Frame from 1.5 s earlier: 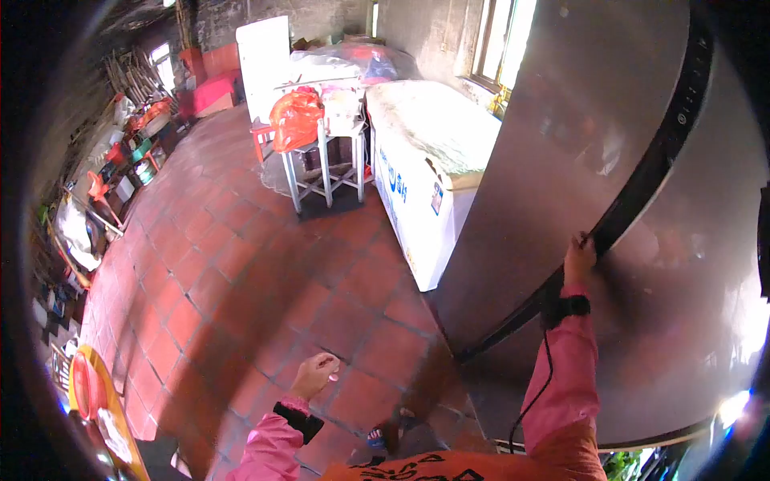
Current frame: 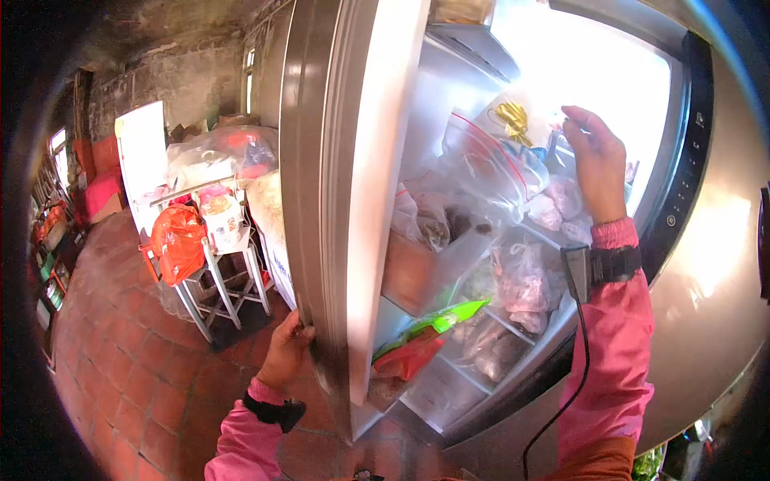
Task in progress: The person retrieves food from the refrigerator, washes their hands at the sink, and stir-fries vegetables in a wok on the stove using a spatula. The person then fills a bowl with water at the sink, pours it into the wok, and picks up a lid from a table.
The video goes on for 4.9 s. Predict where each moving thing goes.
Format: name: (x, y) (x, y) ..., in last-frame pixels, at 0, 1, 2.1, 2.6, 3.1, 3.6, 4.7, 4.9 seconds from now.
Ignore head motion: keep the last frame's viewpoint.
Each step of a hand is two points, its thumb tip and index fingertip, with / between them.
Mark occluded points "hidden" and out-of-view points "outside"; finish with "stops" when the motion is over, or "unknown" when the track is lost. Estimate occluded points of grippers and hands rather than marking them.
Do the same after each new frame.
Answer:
steel refrigerator door: (361, 216) (362, 188) (352, 201) (354, 273) (359, 272) (363, 244) stops
plastic food bag with yellow label: (511, 123) (511, 123) (511, 123) (511, 123) (511, 123) (511, 123) (504, 156) (492, 157)
left hand: (315, 329)/(320, 307) (301, 317)/(304, 296) (301, 314)/(303, 292) (301, 309)/(304, 296) (300, 309)/(305, 293) (269, 297)/(255, 270) (489, 185)/(498, 159) (480, 185)/(484, 164)
right hand: (568, 127)/(563, 117) (488, 153)/(481, 138) (459, 155)/(449, 157) (477, 183)/(470, 177) (468, 185)/(461, 177) (458, 166)/(452, 156) (472, 162)/(454, 144) (475, 167)/(468, 149)

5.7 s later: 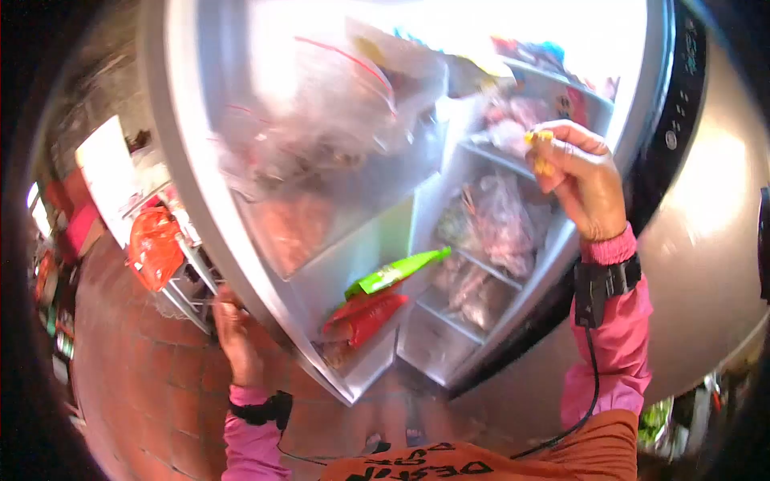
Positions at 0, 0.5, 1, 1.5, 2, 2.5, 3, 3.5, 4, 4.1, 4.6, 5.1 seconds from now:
steel refrigerator door: (295, 204) (310, 250) (572, 379) (572, 379) hidden hidden hidden hidden hidden hidden hidden hidden
small yellow food pieces: (538, 149) (545, 403) outside outside hidden hidden hidden hidden hidden hidden hidden hidden
left hand: (220, 305)/(227, 287) (283, 369)/(281, 356) (567, 470)/outside outside unknown
right hand: (549, 144)/(537, 137) (547, 403)/(544, 401) outside outside unknown

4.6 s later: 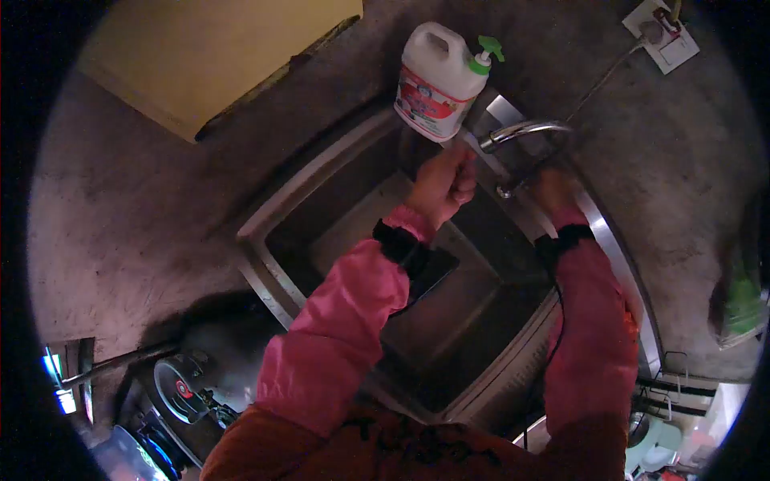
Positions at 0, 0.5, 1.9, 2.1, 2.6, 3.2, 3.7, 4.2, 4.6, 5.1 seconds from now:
left hand: (460, 143)/(469, 158) (464, 144)/(469, 158) (462, 135)/(477, 155) (461, 139)/(479, 156) (454, 137)/(466, 148) (434, 236)/(431, 238) (282, 458)/(293, 455) outside outside outside
right hand: (534, 184)/(537, 176) (535, 184)/(536, 179) (531, 182)/(532, 172) (533, 186)/(535, 171) (528, 192)/(530, 169) (533, 203)/(530, 189) (333, 425)/(315, 406) outside outside outside

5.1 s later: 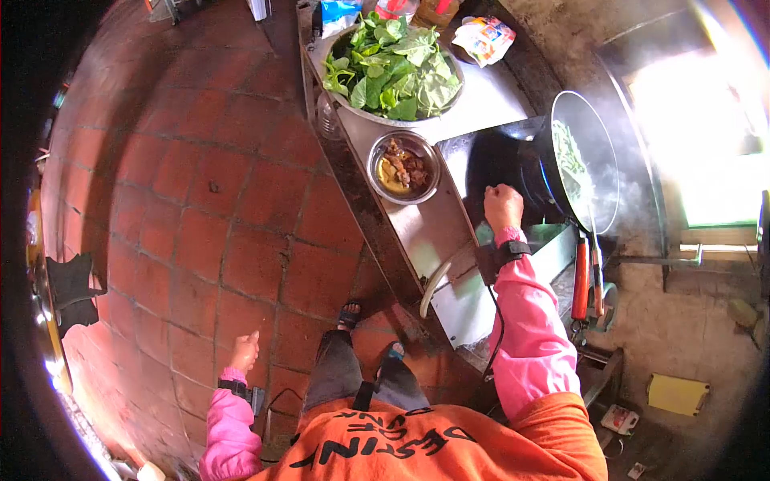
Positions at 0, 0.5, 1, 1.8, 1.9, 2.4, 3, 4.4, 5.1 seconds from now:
metal spatula: (594, 240) (594, 240) (610, 230) (634, 219) (636, 228) (629, 193) (618, 188) (630, 218) (637, 208)
left hand: (256, 331)/(255, 349) (261, 322)/(259, 340) (300, 290)/(294, 310) (301, 230)/(291, 249) (298, 215)/(287, 232) (302, 163)/(288, 181) (395, 118)/(383, 141) (614, 109)/(612, 115) (271, 256)/(268, 262)
right hand: (490, 191)/(494, 193) (514, 245)/(516, 220) (612, 285)/(617, 259) (657, 262)/(656, 244) (665, 265)/(658, 251) (663, 222)/(650, 212) (654, 226)/(642, 212) (656, 253)/(649, 238) (653, 248)/(653, 232)

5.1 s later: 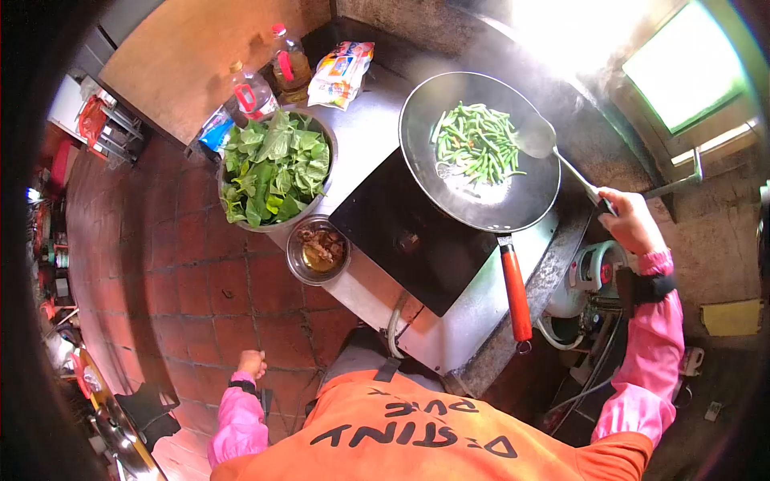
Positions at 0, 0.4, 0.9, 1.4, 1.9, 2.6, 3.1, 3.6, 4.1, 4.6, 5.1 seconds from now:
metal spatula: (570, 168) (545, 172) (511, 107) (528, 132) (547, 184) (489, 167) (459, 124) (545, 175) (558, 212) (523, 171) (531, 179)
green beans: (478, 143) (464, 159) (464, 156) (457, 173) (463, 167) (462, 163) (467, 161) (473, 158) (479, 158) (474, 159) (473, 157)
left hand: (263, 352)/(263, 357) (262, 345)/(262, 348) (268, 355)/(270, 357) (269, 349)/(271, 351) (273, 333)/(273, 337) (273, 351)/(275, 354) (272, 342)/(274, 344) (268, 336)/(269, 339) (267, 320)/(268, 323) (268, 322)/(269, 325) (271, 334)/(272, 337)
right hand: (604, 218)/(599, 194) (607, 231)/(594, 194) (577, 114)/(564, 101) (604, 108)/(578, 97) (616, 213)/(604, 190) (555, 155)/(554, 154) (515, 124)/(510, 128) (605, 220)/(604, 214) (608, 273)/(604, 250) (558, 229)/(558, 204) (566, 234)/(564, 213)

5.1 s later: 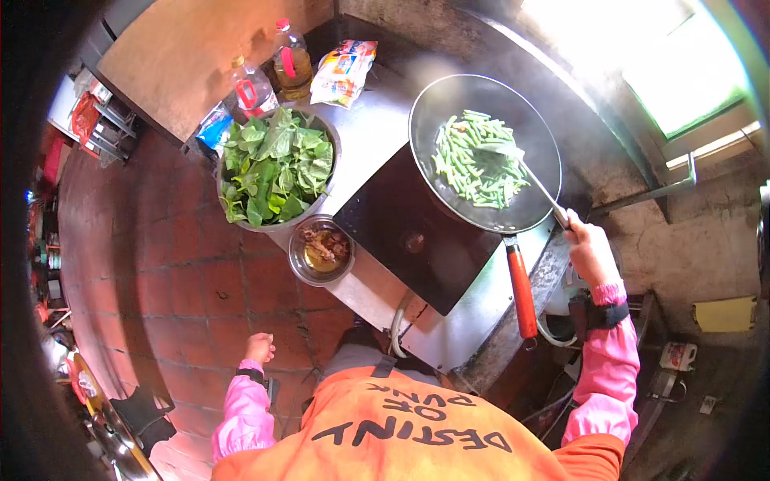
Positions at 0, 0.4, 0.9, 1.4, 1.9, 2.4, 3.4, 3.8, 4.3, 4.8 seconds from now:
metal spatula: (537, 182) (521, 166) (537, 203) (556, 217) (533, 189) (556, 204) (540, 199) (531, 184) (531, 194) (531, 193)
left hand: (271, 336)/(273, 339) (274, 326)/(275, 329) (276, 328)/(277, 332) (272, 329)/(274, 333) (268, 327)/(269, 331) (265, 321)/(267, 325) (267, 314)/(268, 318) (270, 320)/(271, 324) (268, 325)/(270, 329) (261, 317)/(262, 320)
right hand: (570, 235)/(568, 215) (554, 214)/(554, 195) (572, 261)/(573, 245) (600, 269)/(597, 249) (571, 245)/(569, 226) (606, 259)/(602, 236) (589, 262)/(587, 237) (576, 244)/(573, 220) (573, 245)/(569, 221) (577, 250)/(573, 226)

